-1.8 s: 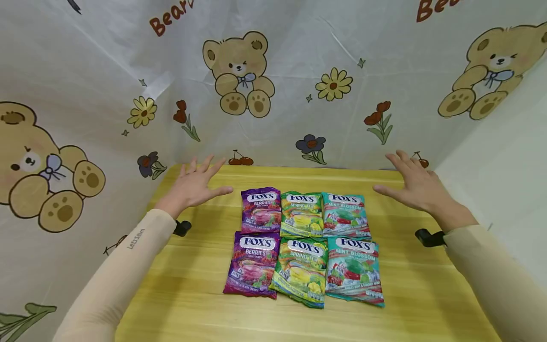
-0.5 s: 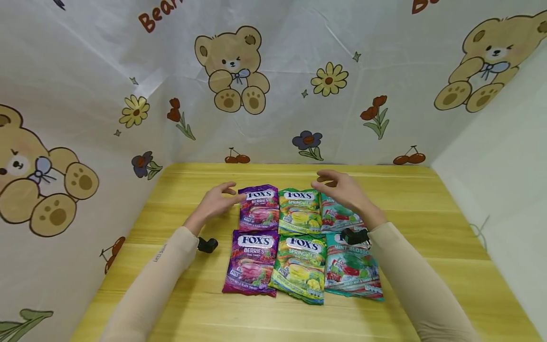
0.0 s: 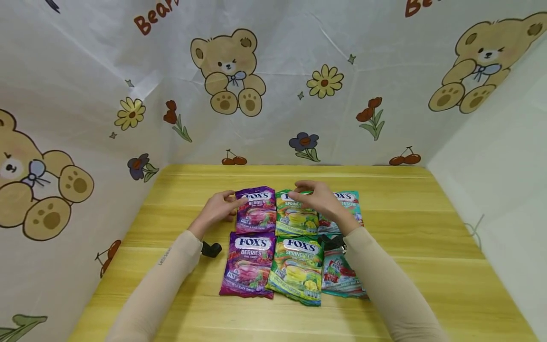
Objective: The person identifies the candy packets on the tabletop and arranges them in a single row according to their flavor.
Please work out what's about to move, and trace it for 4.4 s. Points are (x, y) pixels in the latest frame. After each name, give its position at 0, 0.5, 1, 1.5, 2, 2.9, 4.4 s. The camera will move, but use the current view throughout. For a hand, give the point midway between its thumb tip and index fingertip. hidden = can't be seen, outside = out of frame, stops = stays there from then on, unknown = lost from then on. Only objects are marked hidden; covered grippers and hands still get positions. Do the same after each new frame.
purple Fox's Berries candy packet: (256, 210) (256, 210) (256, 209) (251, 208) (248, 208) (237, 192) (210, 178)
left hand: (243, 195) (243, 204) (243, 206) (238, 202) (235, 199) (227, 191) (198, 179)
right hand: (296, 189) (286, 197) (276, 201) (269, 204) (267, 200) (256, 195) (226, 190)

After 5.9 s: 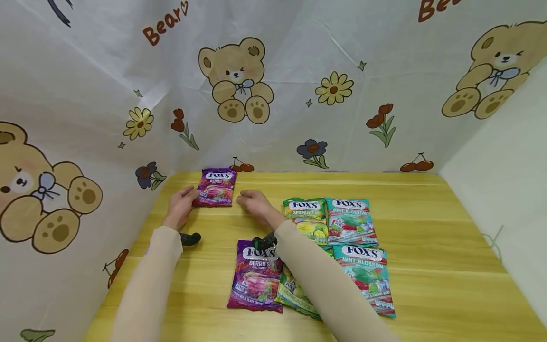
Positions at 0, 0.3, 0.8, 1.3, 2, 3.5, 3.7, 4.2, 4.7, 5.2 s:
purple Fox's Berries candy packet: (256, 276) (256, 276) (256, 276) (256, 276) (256, 276) (254, 271) (253, 270) (249, 259) (250, 241) (250, 219)
left hand: (197, 188) (192, 193) (191, 205) (203, 219) (235, 248) (241, 253) (240, 251) (235, 242) (236, 226) (234, 206)
right hand: (241, 197) (250, 199) (266, 211) (286, 227) (294, 257) (286, 267) (285, 267) (277, 263) (276, 245) (274, 225)

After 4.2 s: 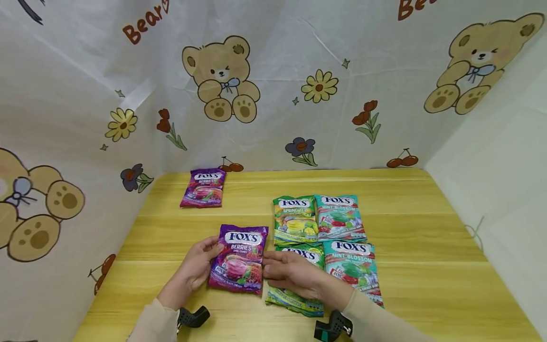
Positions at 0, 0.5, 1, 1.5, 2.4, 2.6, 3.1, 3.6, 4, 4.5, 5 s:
purple Fox's Berries candy packet: (239, 259) (240, 241) (240, 219) (240, 201) (240, 191) stops
left hand: (225, 242) (226, 226) (223, 206) (222, 192) (225, 184) (226, 184) (224, 184) (222, 180) (219, 180) (226, 183) (248, 199)
right hand: (267, 262) (266, 243) (263, 223) (261, 214) (257, 199) (257, 197) (256, 196) (256, 194) (257, 193) (262, 193) (278, 205)

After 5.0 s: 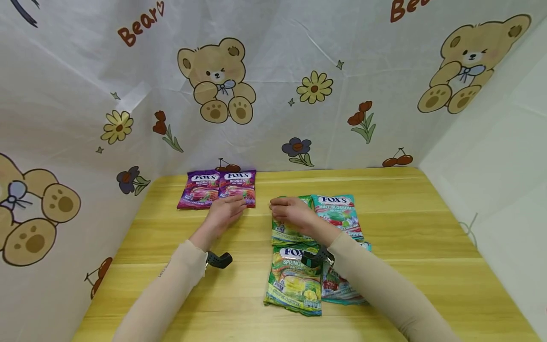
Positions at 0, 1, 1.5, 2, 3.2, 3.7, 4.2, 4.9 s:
green-yellow Fox's Spring Tea candy packet: (292, 221) (292, 221) (293, 219) (292, 218) (287, 219) (285, 208) (279, 194) (273, 185)
left hand: (245, 200) (272, 222) (273, 223) (278, 224) (270, 218) (267, 209) (262, 193) (256, 185)
right hand: (275, 205) (314, 217) (317, 218) (316, 221) (309, 215) (306, 209) (299, 196) (290, 186)

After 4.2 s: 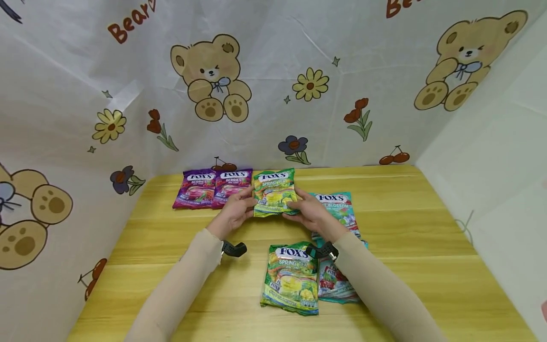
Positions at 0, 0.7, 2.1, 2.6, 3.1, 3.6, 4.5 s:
green-yellow Fox's Spring Tea candy packet: (275, 193) (269, 183) stops
left hand: (258, 192) (253, 184) (250, 187) (248, 198) (262, 229) (267, 247) (269, 264)
right hand: (295, 194) (287, 185) (291, 192) (296, 200) (306, 218) (321, 245) (322, 270)

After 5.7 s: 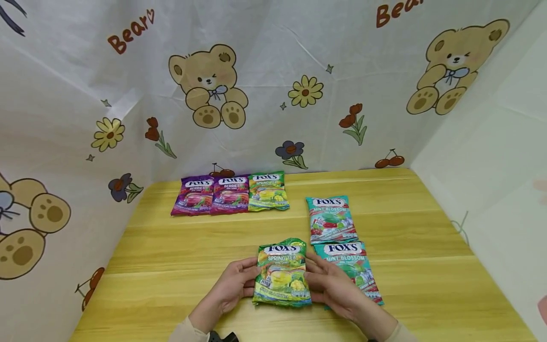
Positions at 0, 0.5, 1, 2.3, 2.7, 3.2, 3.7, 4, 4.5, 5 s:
green-yellow Fox's Spring Tea candy packet: (283, 272) (288, 256) (294, 241) (299, 194) (300, 187) (301, 181) (302, 183) stops
left hand: (266, 264) (269, 250) (275, 236) (284, 192) (285, 186) (287, 184) (290, 186) (292, 189) stops
right hand: (307, 262) (311, 252) (313, 239) (314, 194) (315, 185) (318, 181) (319, 182) (320, 184) (319, 187) (328, 187)

